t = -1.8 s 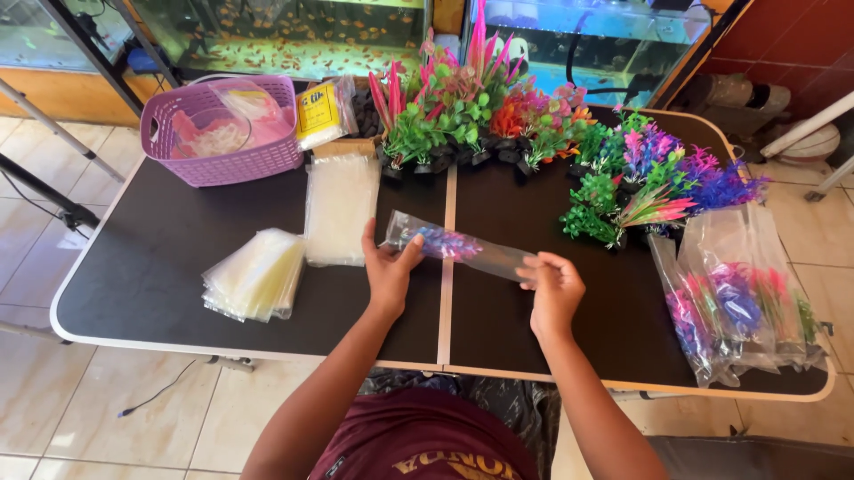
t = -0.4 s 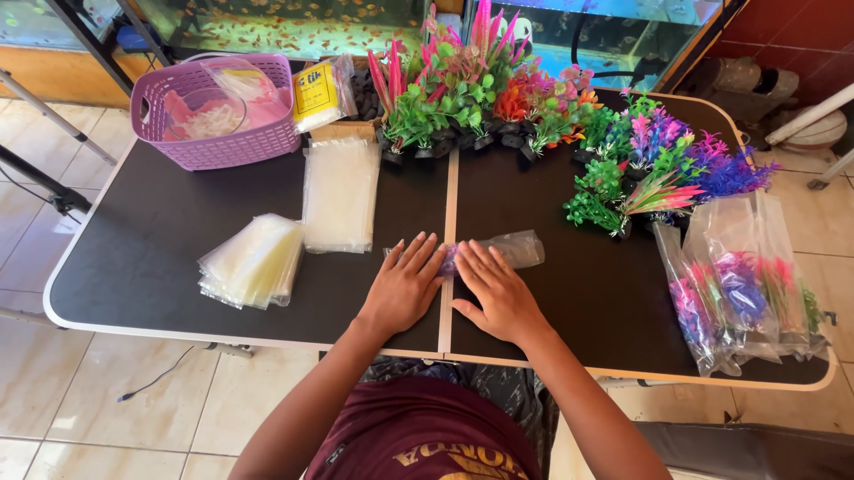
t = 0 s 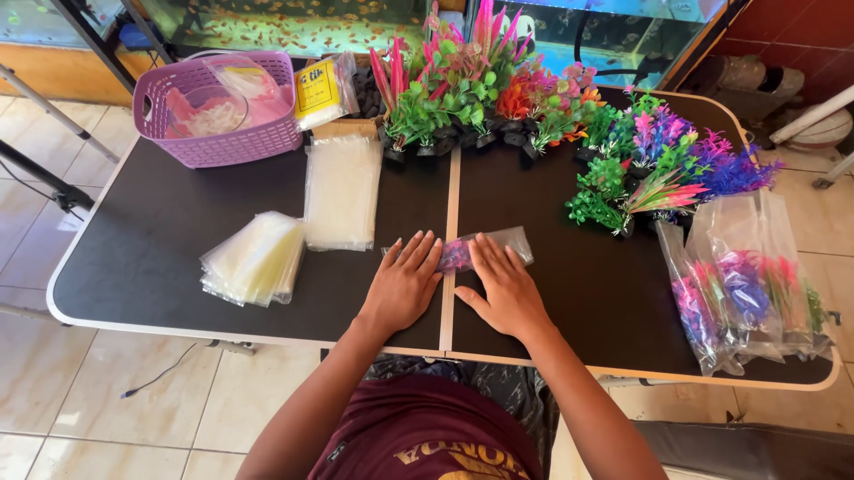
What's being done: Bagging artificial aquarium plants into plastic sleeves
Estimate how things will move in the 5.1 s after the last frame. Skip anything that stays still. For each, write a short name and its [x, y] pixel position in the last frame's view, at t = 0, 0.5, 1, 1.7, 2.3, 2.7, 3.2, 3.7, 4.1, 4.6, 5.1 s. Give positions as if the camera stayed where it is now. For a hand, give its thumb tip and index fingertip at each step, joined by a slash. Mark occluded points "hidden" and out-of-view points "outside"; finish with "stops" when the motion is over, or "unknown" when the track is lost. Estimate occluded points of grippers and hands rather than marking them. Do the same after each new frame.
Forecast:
purple and pink plant in clear sleeve: [459, 253] [462, 258] [462, 259] [452, 272] [460, 243] [451, 237] [460, 239] [456, 242] [457, 239] [478, 220] [491, 233]
left hand: [441, 275]/[442, 243] [444, 281]/[443, 250] [443, 285]/[444, 256] [450, 284]/[441, 251] [473, 261]/[461, 246] [437, 228]/[439, 232] [415, 222]/[405, 217] [428, 232]/[414, 221] [402, 220]/[403, 213] [442, 246]/[402, 213] [466, 281]/[462, 253]
right hand: [455, 291]/[470, 243] [460, 280]/[487, 229] [460, 280]/[479, 241] [456, 300]/[502, 228] [482, 282]/[483, 259] [471, 292]/[478, 270] [508, 260]/[523, 233] [507, 259]/[522, 232] [515, 253]/[527, 233] [531, 247]/[546, 233] [534, 265]/[552, 254]

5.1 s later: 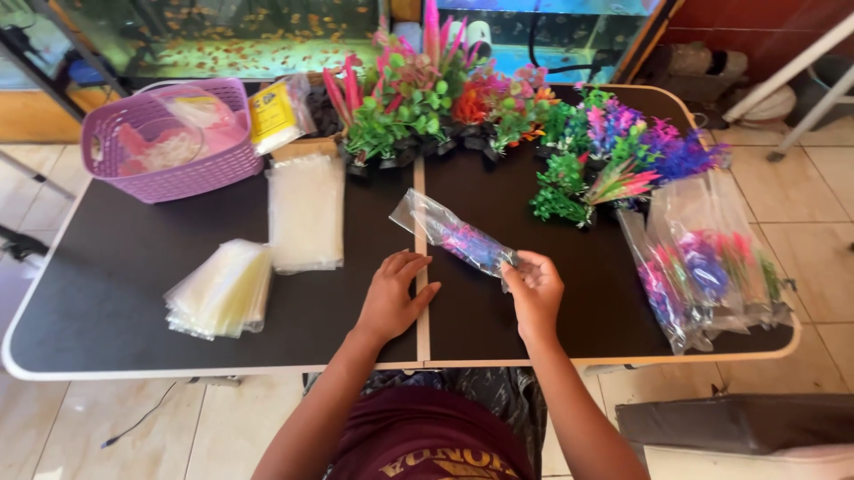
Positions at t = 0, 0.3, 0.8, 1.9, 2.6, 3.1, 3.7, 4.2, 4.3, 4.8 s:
purple and pink plant in clear sleeve: [458, 237] [570, 239] [672, 253] [659, 263] stops
empty clear plastic sleeve: hidden hidden hidden hidden hidden hidden [242, 247] [387, 249] [434, 279] [437, 273]
left hand: [438, 287]/[431, 260] [435, 288]/[429, 262] [434, 287]/[427, 262] [435, 289]/[429, 263] [433, 285]/[430, 263] [274, 265]/[251, 245] [244, 241]/[247, 244] [369, 254]/[374, 247] [418, 270]/[425, 267] [406, 264]/[409, 278]
right hand: [503, 265]/[519, 252] [601, 293]/[630, 289] [678, 290]/[704, 283] [464, 280]/[467, 268] [462, 279]/[465, 267] [462, 280]/[465, 267] [463, 279]/[466, 268] [456, 289]/[468, 256] [454, 293]/[463, 257] [463, 289]/[463, 287]

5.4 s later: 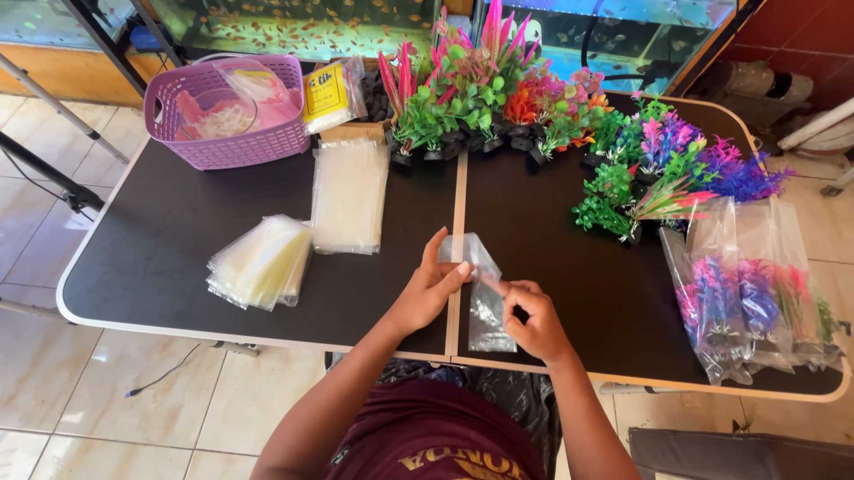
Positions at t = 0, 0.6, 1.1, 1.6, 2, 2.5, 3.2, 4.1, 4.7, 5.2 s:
empty clear plastic sleeve: [483, 291] [470, 279] [459, 265] [470, 250] [471, 241] [468, 240] [455, 240] [447, 248] [448, 267] [442, 261]
left hand: [466, 266]/[447, 233] [458, 247]/[443, 213] [461, 268]/[443, 228] [488, 318]/[487, 308] [474, 294]/[474, 292] [468, 295]/[476, 291] [460, 291]/[468, 292] [489, 306]/[484, 299] [451, 272]/[452, 256] [437, 258]/[435, 249]
right hand: [500, 319]/[504, 320] [497, 326]/[508, 324] [498, 294]/[498, 283] [501, 287]/[501, 283] [479, 305]/[493, 276] [486, 295]/[487, 282] [488, 296]/[482, 278] [491, 291]/[478, 269] [492, 300]/[481, 281] [504, 290]/[502, 270]

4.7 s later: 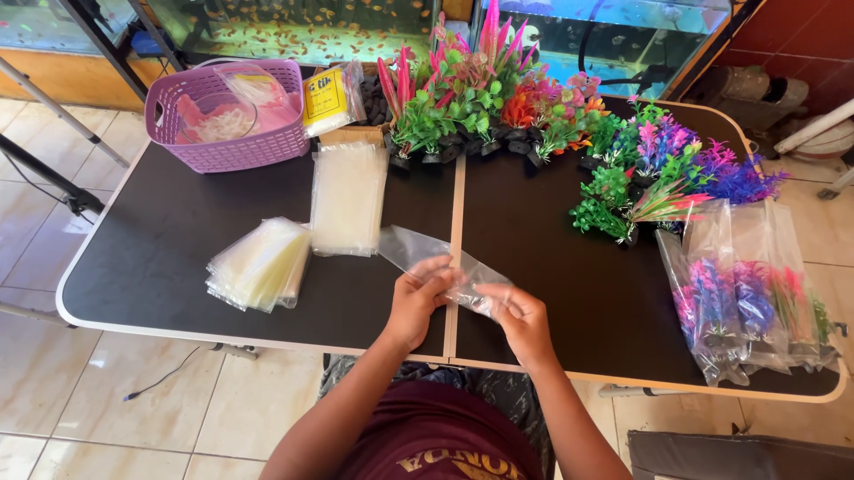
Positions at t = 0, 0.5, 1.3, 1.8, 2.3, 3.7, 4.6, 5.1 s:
empty clear plastic sleeve: [447, 269] [441, 264] [441, 263] [437, 267] [438, 269] [485, 236] [454, 233] [448, 235]
left hand: [450, 274]/[452, 259] [436, 261]/[434, 252] [402, 254]/[393, 243] [391, 244]/[397, 236] [378, 241]/[381, 242] [417, 251]/[377, 220] [464, 295]/[468, 290] [459, 293]/[461, 289]
right hand: [491, 303]/[480, 284] [503, 292]/[500, 273] [504, 298]/[491, 288] [489, 305]/[496, 276] [491, 302]/[492, 287] [535, 284]/[548, 264] [482, 305]/[466, 298] [480, 302]/[474, 290]

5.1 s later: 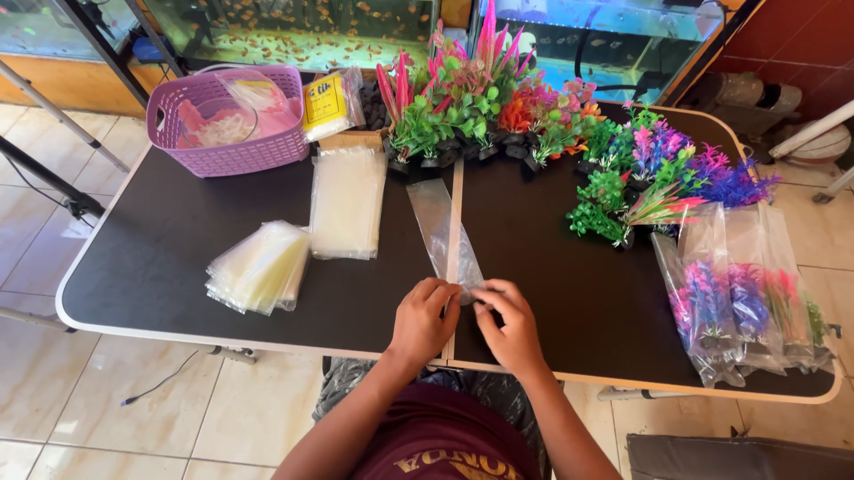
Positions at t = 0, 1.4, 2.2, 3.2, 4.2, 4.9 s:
small green artificial plant: [599, 209] [509, 272] [486, 277] [487, 286] [479, 294] [474, 302]
left hand: [455, 296]/[457, 292] [481, 312]/[468, 287] [463, 305]/[468, 293] [471, 307]/[465, 299] [466, 309]/[463, 300] [460, 311]/[454, 307]
right hand: [477, 305]/[471, 294] [513, 282]/[528, 246] [488, 296]/[498, 263] [486, 302]/[498, 268] [476, 309]/[484, 272] [476, 319]/[477, 273]

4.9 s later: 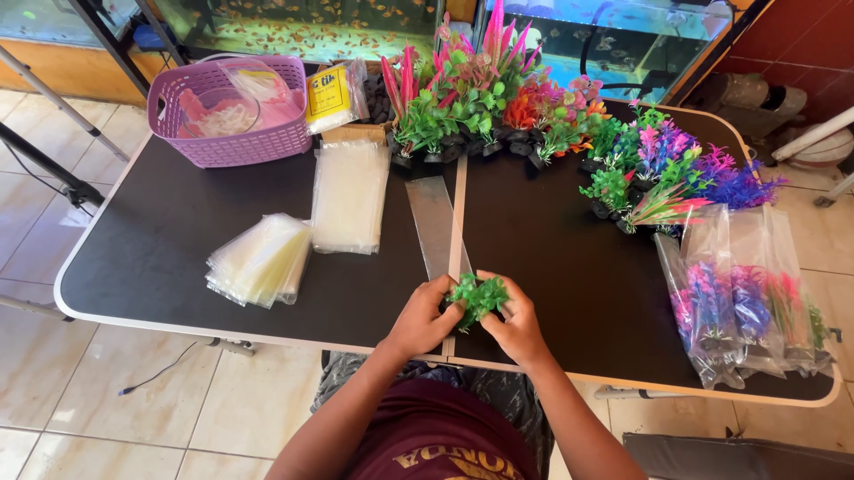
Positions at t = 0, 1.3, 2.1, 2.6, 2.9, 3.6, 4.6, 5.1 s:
small green artificial plant: [476, 299] [484, 289] [485, 290] [485, 293] [485, 285] [475, 275] [480, 309] [497, 289]
left hand: [461, 307]/[456, 303] [482, 322]/[470, 286] [470, 306]/[469, 269] [469, 309]/[474, 277] [470, 302]/[471, 278] [460, 295]/[455, 269] [464, 300]/[459, 269] [462, 331]/[447, 309]
right hand: [478, 316]/[480, 269] [484, 302]/[499, 284] [486, 298]/[494, 276] [488, 299]/[498, 275] [490, 296]/[501, 273] [501, 296]/[528, 269] [464, 315]/[471, 288] [488, 293]/[500, 274]

